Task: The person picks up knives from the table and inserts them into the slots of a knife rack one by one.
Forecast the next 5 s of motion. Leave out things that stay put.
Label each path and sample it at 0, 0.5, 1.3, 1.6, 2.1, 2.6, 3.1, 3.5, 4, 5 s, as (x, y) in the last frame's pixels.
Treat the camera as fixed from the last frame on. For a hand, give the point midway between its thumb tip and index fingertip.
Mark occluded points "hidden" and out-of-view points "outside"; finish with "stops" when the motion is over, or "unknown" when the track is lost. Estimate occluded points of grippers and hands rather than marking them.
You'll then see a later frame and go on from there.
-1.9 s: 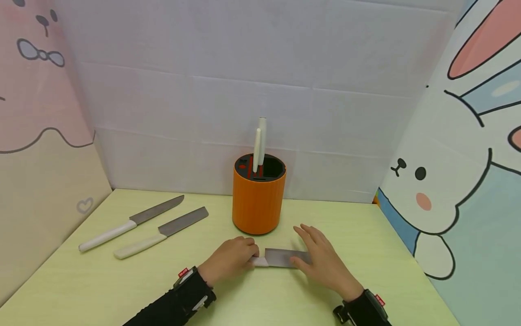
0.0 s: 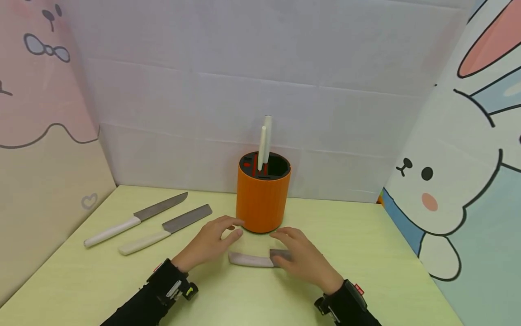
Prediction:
white-handled knife with rectangular blade: (275, 258) (275, 258) (276, 260) (276, 260) (280, 254) (282, 246) (283, 232) (282, 222) (278, 222) (277, 222)
left hand: (242, 229) (236, 221) (234, 221) (235, 220) (233, 219) (233, 221) (235, 222) (236, 222) (235, 222) (246, 215)
right hand: (271, 247) (254, 260) (253, 262) (253, 262) (258, 252) (265, 239) (272, 222) (279, 210) stops

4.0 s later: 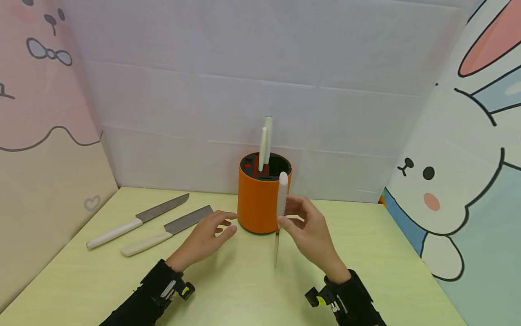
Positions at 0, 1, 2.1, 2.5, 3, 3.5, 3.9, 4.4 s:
white-handled knife with rectangular blade: (279, 223) (278, 223) (279, 223) (279, 223) (278, 223) (280, 218) (278, 204) (278, 170)
left hand: (237, 223) (247, 216) (285, 185) (287, 187) (287, 188) (287, 183) (286, 160) (287, 118)

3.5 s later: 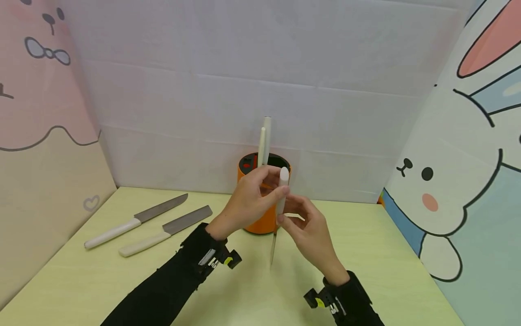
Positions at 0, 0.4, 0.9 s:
white-handled knife with rectangular blade: (278, 218) (276, 204) (276, 170)
left hand: (285, 183) (284, 160) (285, 119)

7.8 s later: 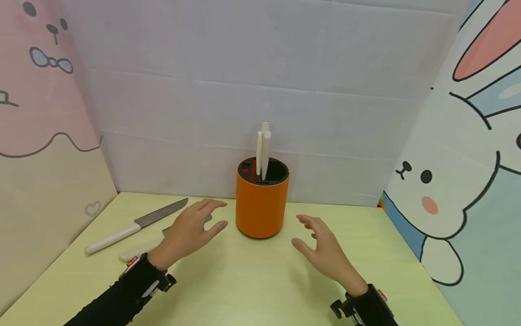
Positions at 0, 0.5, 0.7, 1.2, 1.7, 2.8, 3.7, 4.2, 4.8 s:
cream-handled knife with rectangular blade: (167, 233) (167, 233) (167, 233) (167, 233) (167, 233) (169, 234) (168, 234) (178, 242) (202, 254)
left hand: (226, 215) (220, 230) (220, 233) (219, 237) (207, 233) (156, 244) (157, 246) (164, 252) (185, 264)
right hand: (294, 228) (294, 237) (293, 240) (290, 243) stops

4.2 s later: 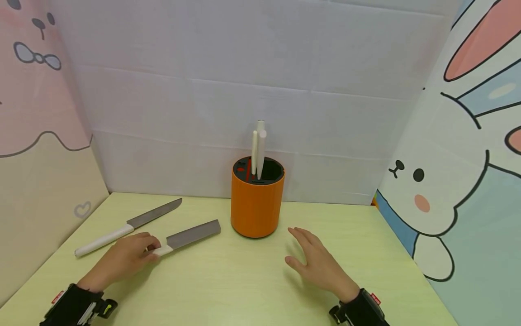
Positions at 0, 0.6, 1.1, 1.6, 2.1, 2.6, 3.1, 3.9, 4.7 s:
cream-handled knife with rectangular blade: (173, 243) (197, 255) (223, 260) (250, 260) (268, 260) (274, 263) stops
left hand: (158, 254) (180, 265) (206, 269) (233, 268) (251, 267) (258, 269) (259, 269) (250, 241) (229, 222)

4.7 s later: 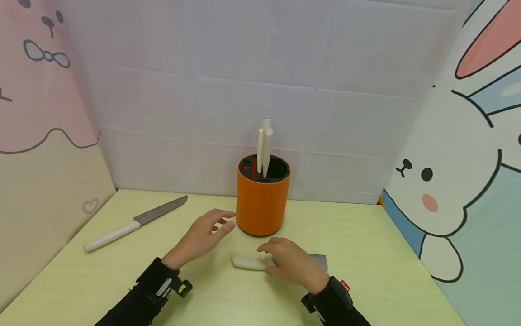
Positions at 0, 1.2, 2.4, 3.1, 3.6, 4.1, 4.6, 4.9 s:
cream-handled knife with rectangular blade: (279, 263) (279, 263) (287, 250) (280, 235) (279, 230) stops
left hand: (234, 220) (235, 222) (234, 222) (237, 224) (238, 225) (238, 226) (241, 223) (250, 213)
right hand: (260, 261) (258, 266) (269, 241) (273, 220) (277, 215) stops

